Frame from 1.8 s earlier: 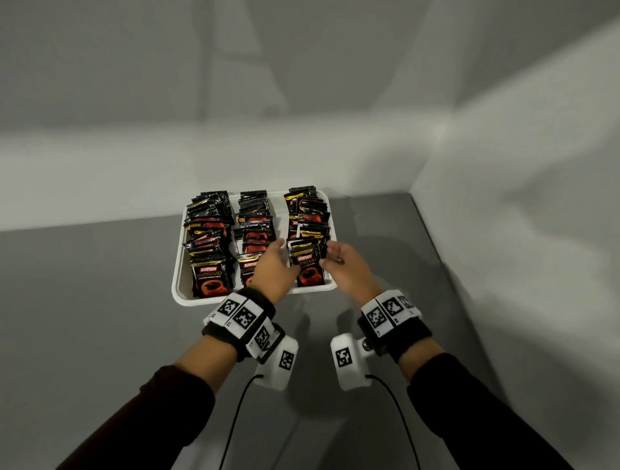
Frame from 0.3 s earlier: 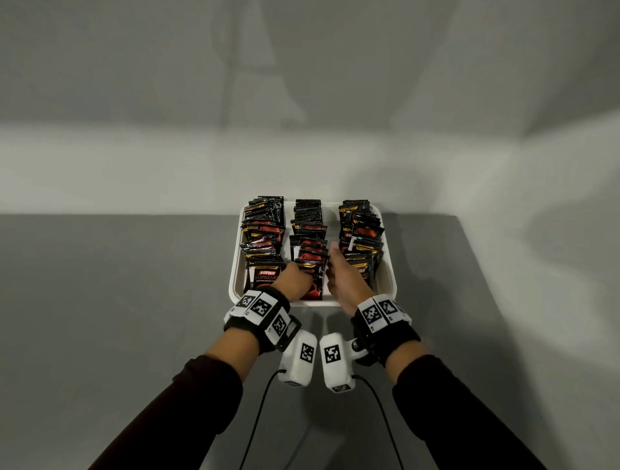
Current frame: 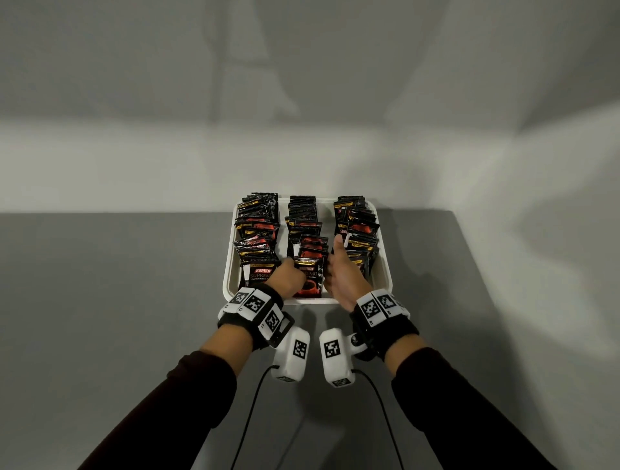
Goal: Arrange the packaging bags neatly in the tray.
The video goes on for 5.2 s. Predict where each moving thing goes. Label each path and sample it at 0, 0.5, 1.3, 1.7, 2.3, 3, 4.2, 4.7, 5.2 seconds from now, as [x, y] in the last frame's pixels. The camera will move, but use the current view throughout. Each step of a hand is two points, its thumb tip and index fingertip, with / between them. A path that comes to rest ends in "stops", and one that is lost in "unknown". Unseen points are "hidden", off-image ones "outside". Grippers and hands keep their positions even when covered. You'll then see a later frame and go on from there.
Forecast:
left hand: [305, 274]/[311, 270] [300, 281]/[304, 267] [303, 278]/[302, 252] [303, 266]/[294, 246] [302, 258]/[312, 230] [300, 219]/[316, 223] [298, 204]/[311, 212] [302, 200]/[317, 210] [280, 192]/[284, 195]
right hand: [337, 235]/[307, 248] [332, 235]/[305, 246] [326, 231]/[306, 240] [331, 223]/[307, 238] [332, 219]/[302, 236] [332, 203]/[300, 225] [329, 191]/[303, 214] [327, 185]/[299, 210] [344, 175]/[334, 195]

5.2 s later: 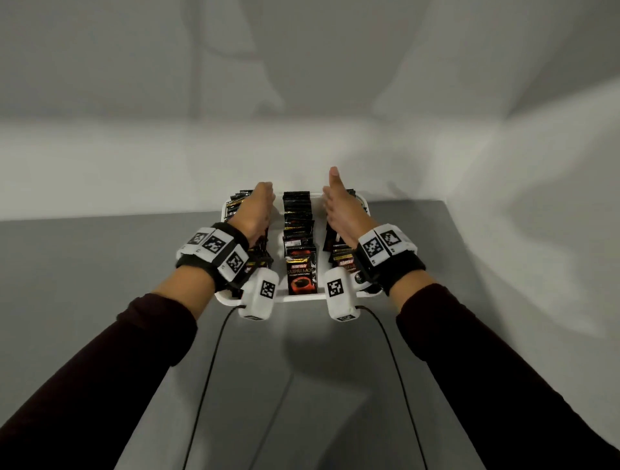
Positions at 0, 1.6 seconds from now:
row of black and red coffee sachets: [259, 250] [249, 242]
left hand: [268, 188]/[273, 191] [239, 244]/[259, 249]
right hand: [333, 168]/[324, 188] [274, 231]/[251, 245]

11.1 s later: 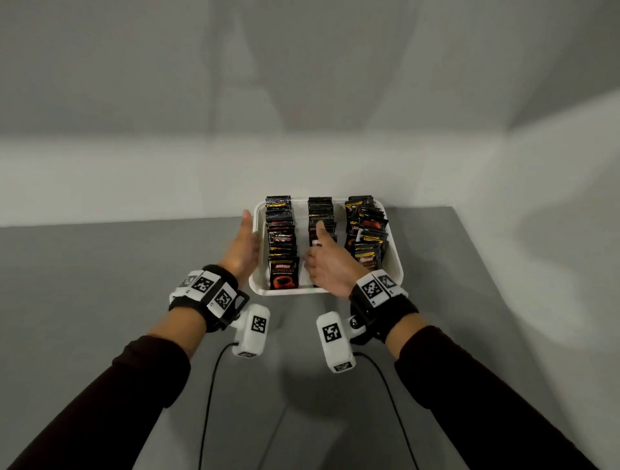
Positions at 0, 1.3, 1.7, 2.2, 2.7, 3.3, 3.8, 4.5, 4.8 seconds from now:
left hand: [251, 212]/[275, 229] [372, 256]/[375, 252] [361, 239]/[375, 247] [358, 224]/[378, 232] [355, 210]/[379, 221] [355, 199]/[381, 214] [350, 197]/[379, 212] [351, 190]/[377, 209] [349, 189]/[376, 206]
right hand: [322, 221]/[300, 245] [400, 231]/[369, 240] [404, 225]/[370, 238] [408, 216]/[371, 228] [408, 199]/[377, 210] [411, 192]/[378, 201] [401, 188]/[371, 202] [394, 185]/[361, 203] [391, 181]/[360, 202]

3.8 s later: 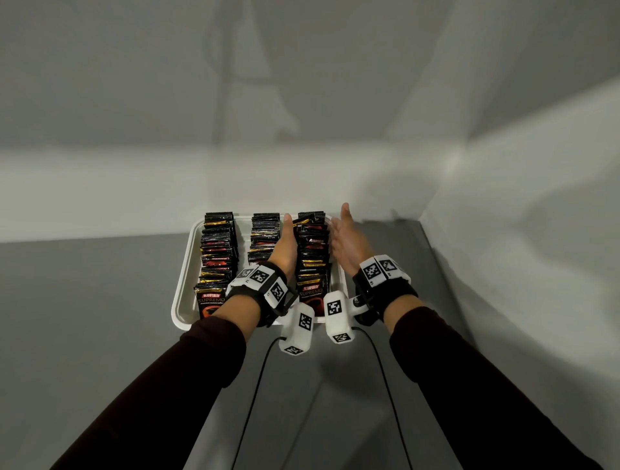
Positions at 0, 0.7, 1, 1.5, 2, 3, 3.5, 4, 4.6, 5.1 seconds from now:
left hand: [289, 215]/[326, 231] [292, 207]/[325, 226] [289, 206]/[324, 223] [290, 210]/[324, 226] [292, 216]/[323, 234] [286, 232]/[327, 250] [283, 230]/[313, 246] [307, 255]/[315, 256] [291, 260]/[301, 264] [258, 315]/[264, 286]
right hand: [344, 206]/[315, 220] [340, 201]/[308, 220] [338, 197]/[307, 219] [331, 201]/[302, 222] [332, 210]/[306, 225] [341, 236]/[312, 252] [340, 247]/[313, 264] [334, 253]/[304, 260] [344, 250]/[319, 260] [282, 269]/[268, 267]

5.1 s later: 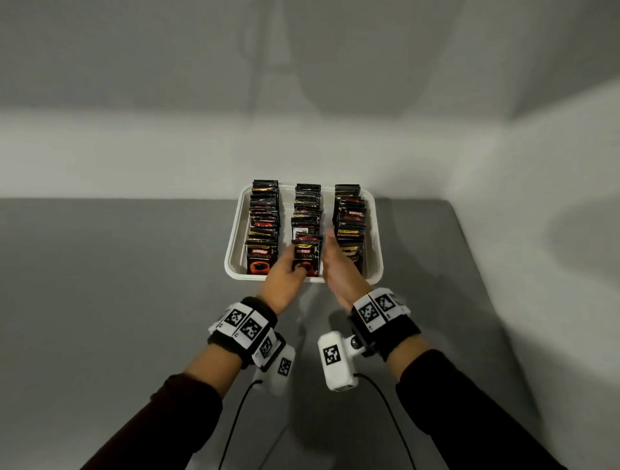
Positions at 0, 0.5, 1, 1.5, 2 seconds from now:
left hand: [302, 269]/[306, 246] [314, 257]/[303, 248] [302, 252]/[304, 237] [300, 243]/[308, 225] [301, 231]/[304, 225]
right hand: [328, 228]/[311, 229] [333, 217]/[303, 229] [332, 212]/[303, 222] [333, 195]/[301, 207] [331, 189]/[300, 210]

